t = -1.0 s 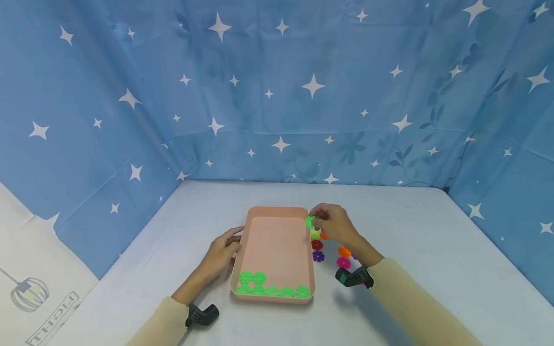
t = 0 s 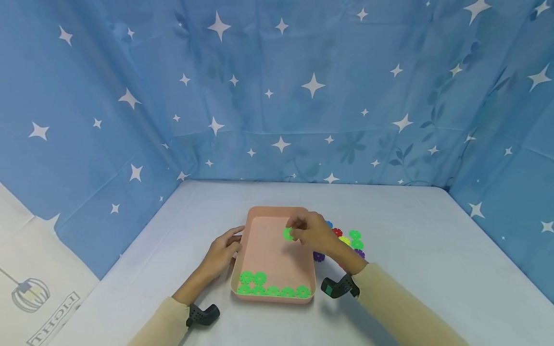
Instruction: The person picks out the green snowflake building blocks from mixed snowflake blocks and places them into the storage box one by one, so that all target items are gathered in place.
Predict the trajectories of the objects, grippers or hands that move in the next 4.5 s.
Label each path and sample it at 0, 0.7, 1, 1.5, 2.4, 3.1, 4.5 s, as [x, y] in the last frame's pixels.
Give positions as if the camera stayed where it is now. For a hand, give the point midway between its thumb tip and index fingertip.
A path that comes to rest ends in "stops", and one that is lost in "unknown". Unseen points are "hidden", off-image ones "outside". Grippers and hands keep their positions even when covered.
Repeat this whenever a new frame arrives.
green snowflake block: [289, 234] [279, 250] [276, 257] [275, 271] [272, 278] stops
right hand: [293, 231] [283, 247] [281, 255] [278, 268] [277, 277] [278, 270] [306, 238]

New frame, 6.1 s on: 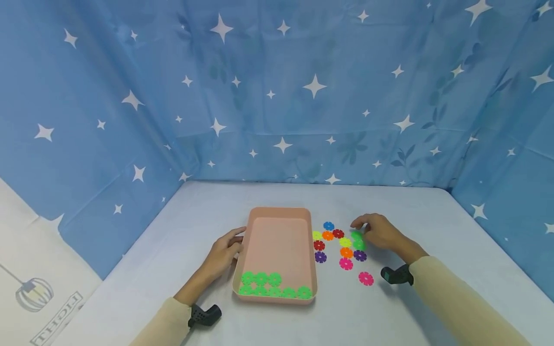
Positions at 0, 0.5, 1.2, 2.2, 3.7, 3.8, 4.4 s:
green snowflake block: [357, 235] [357, 235] [356, 235] [356, 230] [329, 226] [326, 227] [312, 234]
right hand: [362, 234] [361, 237] [362, 238] [363, 232] [334, 225] [331, 225] [316, 231]

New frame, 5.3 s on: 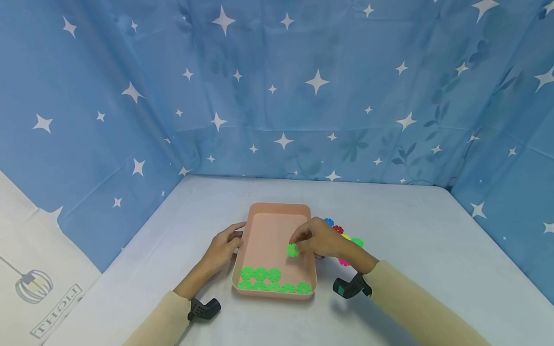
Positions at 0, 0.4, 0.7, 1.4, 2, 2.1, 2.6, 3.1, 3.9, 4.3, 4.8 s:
green snowflake block: [293, 250] [292, 261] [293, 263] [290, 270] [289, 275] stops
right hand: [298, 248] [297, 258] [297, 262] [294, 267] [293, 272] [293, 272] [292, 270] [298, 251] [326, 229] [337, 229] [350, 236]

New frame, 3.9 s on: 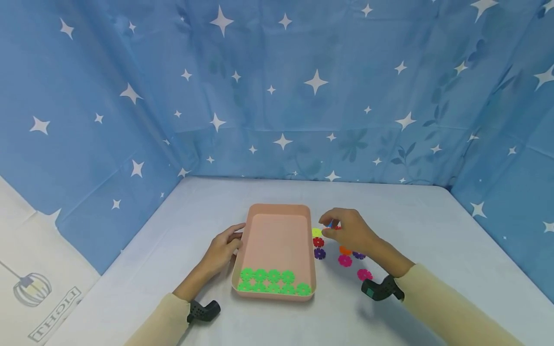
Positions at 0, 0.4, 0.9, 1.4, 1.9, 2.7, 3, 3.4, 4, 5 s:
green snowflake block: [357, 243] [357, 243] [357, 243] [356, 242] [356, 243] [354, 241] [350, 237] [343, 233] [330, 234] [314, 239]
right hand: [325, 229] [337, 230] [350, 237] [358, 243] [361, 245] [359, 240] [354, 234] [347, 230] [335, 231] [318, 236]

